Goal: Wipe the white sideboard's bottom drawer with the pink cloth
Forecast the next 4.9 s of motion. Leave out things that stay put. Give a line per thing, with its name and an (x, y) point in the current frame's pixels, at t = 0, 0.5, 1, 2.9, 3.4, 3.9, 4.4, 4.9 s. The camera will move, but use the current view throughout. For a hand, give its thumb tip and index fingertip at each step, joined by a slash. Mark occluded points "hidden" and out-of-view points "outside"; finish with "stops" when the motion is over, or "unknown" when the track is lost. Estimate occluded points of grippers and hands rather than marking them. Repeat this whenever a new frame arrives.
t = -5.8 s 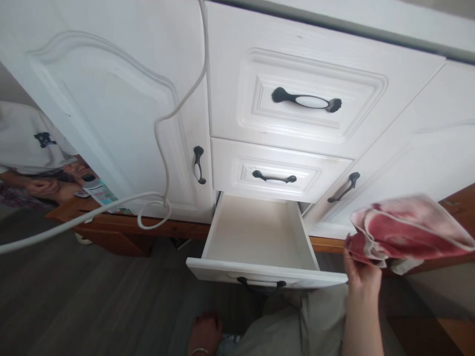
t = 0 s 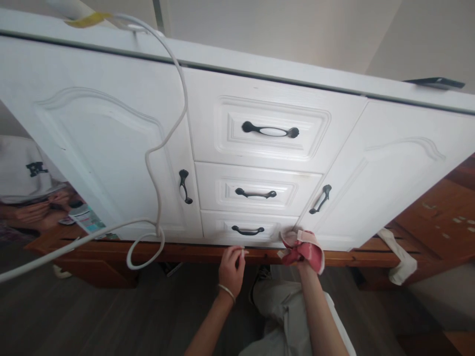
pink patterned cloth: hidden (311, 247) (310, 250) (364, 284) (280, 342) (223, 352) (231, 331) (236, 317)
white drawer with black handle: (247, 229) (249, 230) (249, 229) (244, 271) (235, 259) stops
left hand: (241, 256)/(246, 255) (251, 236)/(251, 233) (251, 236)/(250, 233) (248, 340)/(251, 314) outside/(243, 336) (167, 345)/(180, 311) (186, 316)/(186, 286) (191, 338)/(207, 334)

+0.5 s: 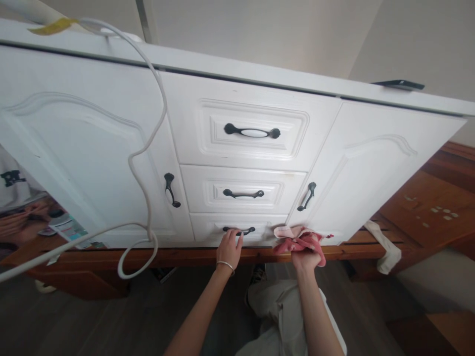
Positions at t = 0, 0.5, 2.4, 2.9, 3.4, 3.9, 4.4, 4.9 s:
pink patterned cloth: (299, 242) (298, 245) (343, 273) (263, 335) (207, 350) (217, 329) (223, 315) (225, 311)
white drawer with black handle: (239, 229) (239, 229) (233, 269) (218, 258) stops
left hand: (241, 235)/(241, 232) (242, 235)/(241, 232) (237, 337)/(240, 312) outside/(228, 333) (148, 349)/(166, 315) (170, 318)/(172, 289) (178, 340)/(195, 335) (193, 344)/(207, 319)
right hand: (312, 242)/(310, 238) (311, 246)/(308, 246) (337, 262)/(342, 249) unknown

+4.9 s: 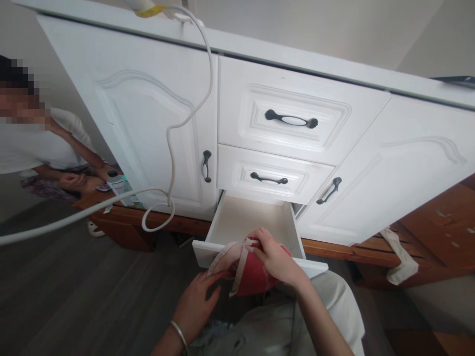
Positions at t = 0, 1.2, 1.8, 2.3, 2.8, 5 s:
pink patterned cloth: (245, 270) (238, 278) (227, 276) (225, 279) (225, 272) (238, 297)
left hand: (218, 287)/(228, 274) (212, 288)/(216, 283) (192, 293)/(191, 303) (190, 281)/(186, 296) (185, 274)/(169, 294) (232, 274)/(238, 274)
right hand: (253, 248)/(248, 242) (238, 235)/(239, 237) (241, 246)/(233, 249) (245, 248)/(245, 251) unknown

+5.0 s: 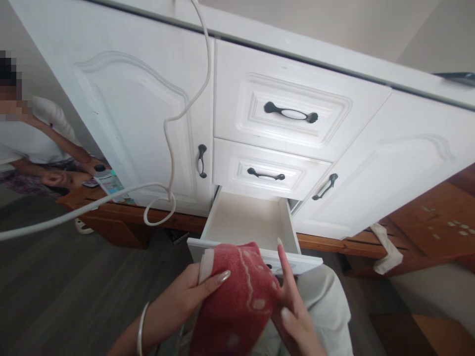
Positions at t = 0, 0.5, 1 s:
pink patterned cloth: (236, 295) (251, 255) (268, 230)
left hand: (230, 272)/(236, 271) (237, 232)/(224, 199) (247, 209)/(249, 212)
right hand: (282, 312)/(267, 251) (276, 245)/(272, 228) (285, 209)/(287, 215)

